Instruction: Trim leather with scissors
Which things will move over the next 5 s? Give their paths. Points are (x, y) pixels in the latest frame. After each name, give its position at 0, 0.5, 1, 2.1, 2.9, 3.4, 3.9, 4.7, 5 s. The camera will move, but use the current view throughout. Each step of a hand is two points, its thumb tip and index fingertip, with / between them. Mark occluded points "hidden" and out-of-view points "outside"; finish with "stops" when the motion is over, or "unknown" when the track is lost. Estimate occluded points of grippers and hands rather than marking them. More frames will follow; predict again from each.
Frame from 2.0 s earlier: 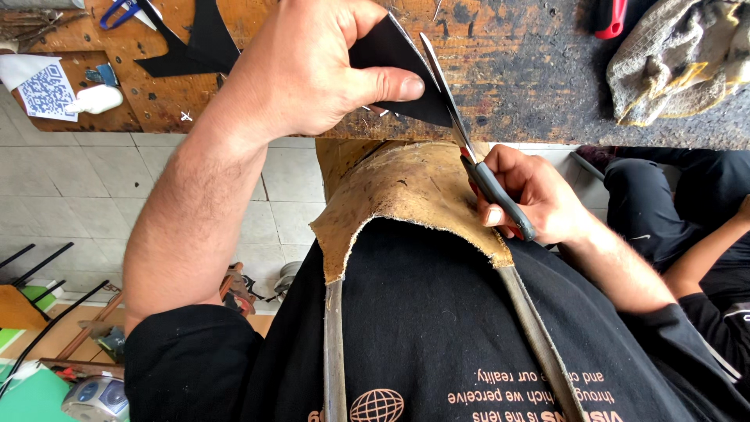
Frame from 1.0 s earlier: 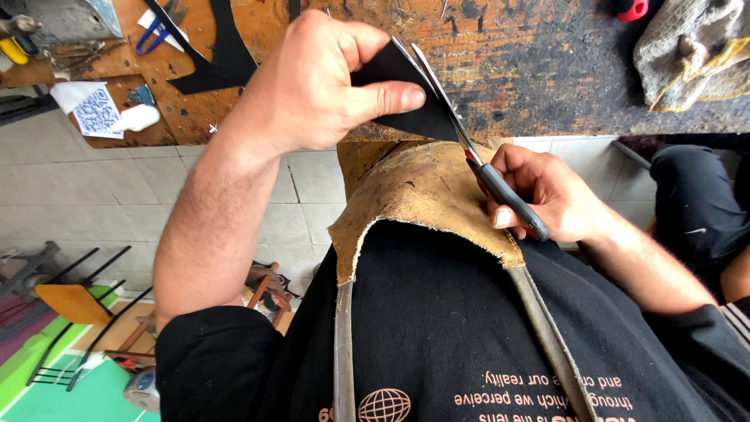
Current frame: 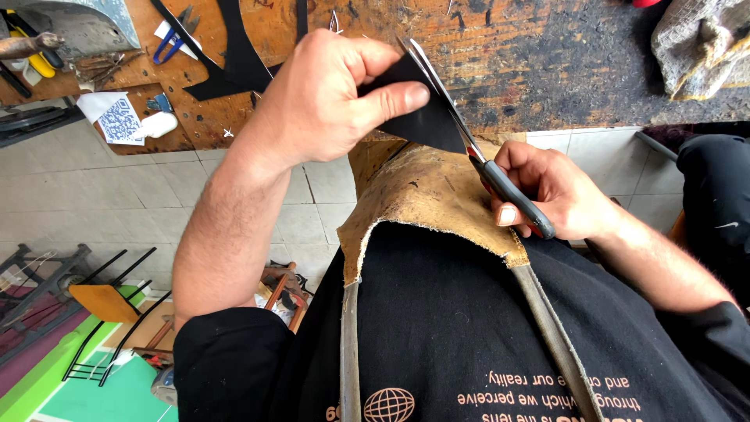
black leather piece: (420, 115) (424, 115) (438, 109) (444, 121) (410, 77) (327, 74) (361, 55) (372, 64) (372, 69)
large scissors with black and red handles: (472, 149) (473, 147) (478, 144) (475, 137) (525, 13) (465, 68) (489, 103) (462, 141) (460, 144)
left hand: (430, 92)/(352, 101) (436, 91)/(354, 89) (436, 75)/(392, 105) (448, 80)/(396, 108) (343, 90)/(370, 125) (370, 96)/(353, 145) (397, 105)/(386, 57) (408, 101)/(384, 73) (410, 105)/(385, 76)
right hand: (499, 217)/(502, 190) (499, 217)/(504, 192) (499, 209)/(498, 185) (493, 208)/(497, 184) (446, 109)/(493, 72) (474, 145)/(466, 133) (517, 176)/(507, 162) (484, 205)/(485, 180) (485, 209)/(488, 184)

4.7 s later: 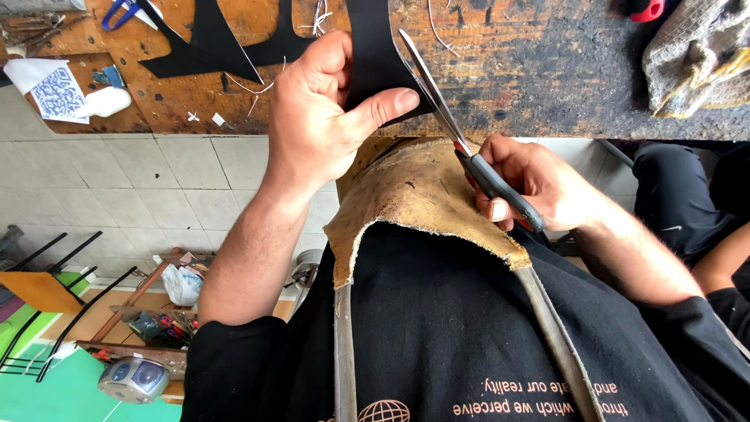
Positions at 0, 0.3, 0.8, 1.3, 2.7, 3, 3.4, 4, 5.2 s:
black leather piece: (375, 53) (374, 59) (377, 62) (371, 58) (374, 53) (387, 63) stops
left hand: (413, 98)/(387, 65) (415, 103)/(389, 68) (418, 116)/(393, 78) (414, 113)/(391, 68) (384, 76)/(366, 91) (402, 91)/(371, 118) (400, 96)/(367, 123) (406, 97)/(376, 126) (396, 91)/(372, 119)
right hand: (481, 213)/(481, 185) (482, 217)/(484, 190) (480, 217)/(481, 193) (480, 216)/(483, 190) (473, 209)/(475, 191) (474, 211)/(475, 195) (487, 217)/(476, 193) (484, 212)/(477, 189) (479, 209)/(467, 191)

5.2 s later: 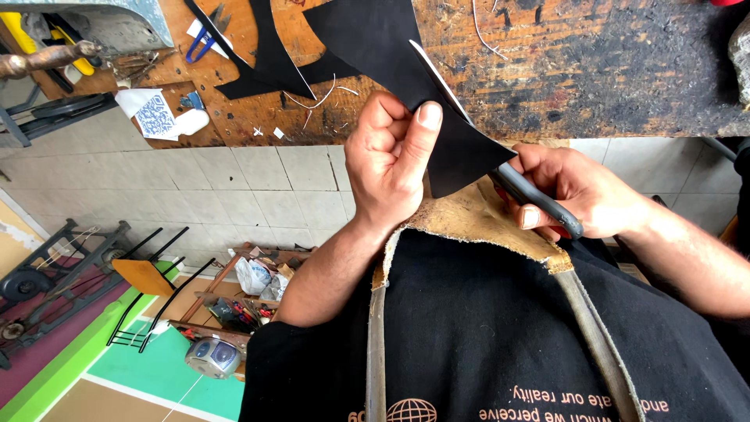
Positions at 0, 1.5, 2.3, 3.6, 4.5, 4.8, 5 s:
black leather piece: (422, 89) (442, 90) (450, 96) (442, 104) (450, 112) (451, 110) (457, 101)
large scissors with black and red handles: (492, 159) (501, 159) (509, 152) (587, 65) (572, 67) (555, 71) (562, 77)
left hand: (429, 111)/(408, 137) (443, 109)/(429, 118) (441, 103)/(419, 103) (419, 93)/(401, 48) (376, 64)/(395, 26) (405, 61)/outside (416, 53)/outside
right hand: (521, 220)/(511, 200) (531, 223)/(506, 196) (553, 221)/(535, 225) (505, 150)/(540, 111) (506, 169)/(526, 136) (495, 167)/(521, 139) (494, 163)/(523, 126)

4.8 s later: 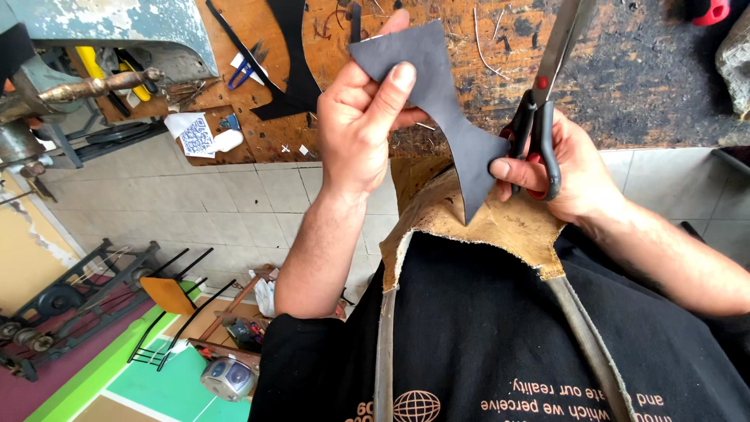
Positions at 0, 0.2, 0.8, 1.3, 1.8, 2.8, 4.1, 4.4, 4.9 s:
black leather piece: (450, 117) (455, 109) (471, 92) (495, 141) (486, 153) (500, 101) (470, 126) (474, 117) (473, 123)
large scissors with black and red handles: (544, 83) (550, 88) (622, 55) outside outside (620, 23) (557, 68) (658, 46) (667, 42)
left hand: (407, 73)/(398, 25) (416, 66)/(406, 17) (468, 115)/(426, 128) (434, 158)/(427, 145) (422, 173)/(397, 150) (487, 158)/(493, 126) (473, 116)/(454, 90) (451, 103)/(450, 90) (441, 117)/(424, 85)
right hand: (494, 170)/(517, 145) (493, 166)/(518, 132) (528, 143)/(572, 104) (578, 121)/(615, 84) (587, 138)/(638, 116) (525, 108)/(584, 62) (546, 167)/(536, 136) (541, 137)/(538, 120) (542, 121)/(567, 128)

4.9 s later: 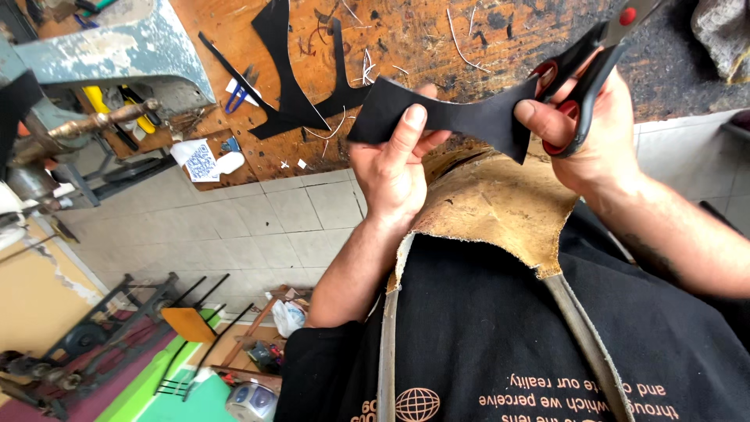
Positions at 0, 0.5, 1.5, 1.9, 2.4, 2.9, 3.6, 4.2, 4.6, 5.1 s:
black leather piece: (451, 116) (401, 112) (177, 213) (161, 227) (159, 229) (167, 221) (172, 218) (176, 222) (187, 221) (186, 223)
large scissors with black and red handles: (626, 16) (547, 76) (286, 252) (275, 252) (275, 250) (279, 244) (294, 228) (277, 245) (279, 242) (286, 235)
left hand: (419, 114)/(400, 86) (385, 137)/(382, 131) (171, 228)/(191, 216) (157, 238)/(173, 230) (150, 242)/(173, 229) (160, 233)/(178, 219) (169, 229)/(181, 220) (172, 233)/(185, 225) (183, 234)/(195, 222) (182, 238)/(200, 228)
right hand: (518, 107)/(544, 111) (484, 168)/(509, 127) (294, 328)/(319, 273) (283, 322)/(310, 277) (280, 317)/(308, 273) (285, 309)/(310, 269) (305, 288)/(325, 262) (285, 311)/(309, 270) (287, 306)/(315, 272) (294, 298)/(318, 265)

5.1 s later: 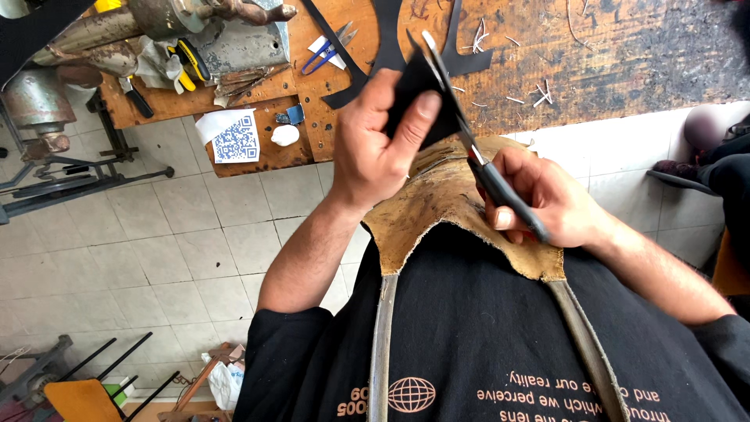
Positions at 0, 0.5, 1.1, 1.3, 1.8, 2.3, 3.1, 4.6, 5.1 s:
black leather piece: (424, 91) (433, 98) (447, 97) (450, 94) (482, 123) (486, 133) outside outside outside
large scissors with black and red handles: (473, 152) (475, 147) (481, 140) (479, 138) (571, 29) (686, 4) (640, 30) (610, 83) (608, 93)
left hand: (431, 103)/(415, 114) (439, 105)/(422, 118) (453, 105)/(427, 123) (448, 96)/(446, 107) (496, 139)/(477, 105) (409, 152)/(404, 123) (553, 32)/(535, 6) (617, 4)/outside (596, 25)/(571, 20)
right hand: (496, 221)/(494, 197) (495, 217)/(494, 197) (499, 206)/(495, 186) (487, 206)/(487, 190) (509, 127)/(532, 89) (569, 103)/(611, 89) (705, 70)/(647, 95) (664, 128)/(646, 117) (665, 132)/(643, 124)

